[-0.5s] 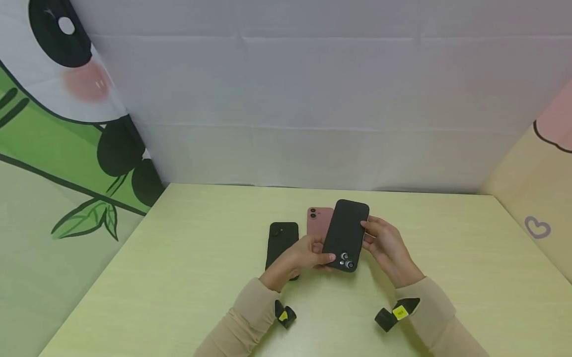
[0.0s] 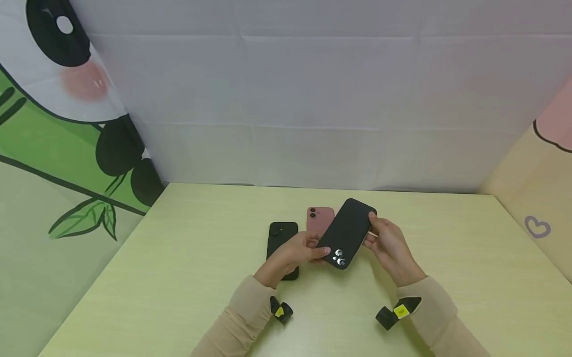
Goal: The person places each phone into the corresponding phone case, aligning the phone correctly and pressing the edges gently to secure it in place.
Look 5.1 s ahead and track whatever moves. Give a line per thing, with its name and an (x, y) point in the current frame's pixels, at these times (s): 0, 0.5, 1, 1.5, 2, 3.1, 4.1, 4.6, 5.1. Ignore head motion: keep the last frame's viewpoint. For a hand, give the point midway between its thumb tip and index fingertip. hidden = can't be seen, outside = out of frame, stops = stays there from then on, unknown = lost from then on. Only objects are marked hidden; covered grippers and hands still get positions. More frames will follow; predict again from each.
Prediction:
black-cased phone with silver camera rings: (346, 233) (351, 231) (346, 229) (341, 229) (340, 229) (339, 228) stops
left hand: (318, 244) (326, 244) (319, 241) (307, 234) (313, 239) (309, 237) (302, 236) (300, 236) (299, 229)
right hand: (359, 214) (367, 216) (363, 214) (363, 221) (364, 225) (359, 226) (352, 222) stops

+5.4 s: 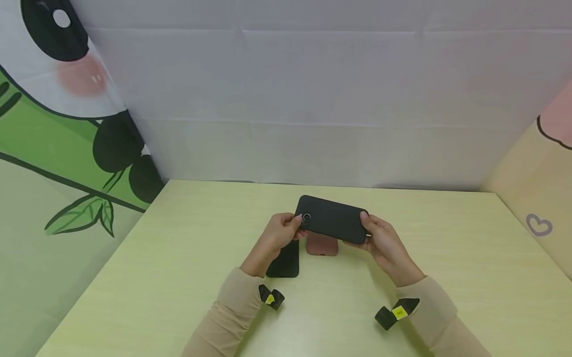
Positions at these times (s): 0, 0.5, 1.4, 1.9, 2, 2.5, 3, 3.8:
black-cased phone with silver camera rings: (332, 220) (333, 209) (335, 196) (333, 195) (332, 194) (332, 196) (334, 189) (323, 209)
left hand: (295, 221) (296, 210) (299, 193) (299, 193) (297, 192) (296, 191) (316, 201) (308, 222)
right hand: (346, 213) (341, 213) (344, 210) (341, 206) (341, 204) (344, 200) (347, 198) (335, 225)

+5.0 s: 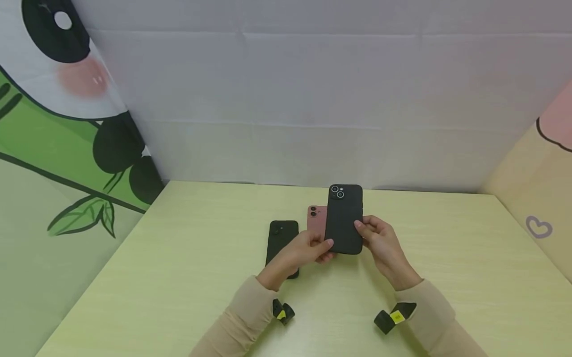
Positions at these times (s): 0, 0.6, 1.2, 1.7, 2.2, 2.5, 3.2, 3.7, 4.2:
black-cased phone with silver camera rings: (344, 219) (348, 210) (364, 223) (365, 228) (366, 229) (368, 229) (368, 235) stops
left hand: (324, 246) (326, 235) (338, 248) (342, 249) (345, 248) (351, 245) (352, 253) (349, 258) (347, 260)
right hand: (345, 222) (350, 212) (369, 204) (369, 207) (366, 216) (370, 229) (370, 240) (371, 251) (372, 254)

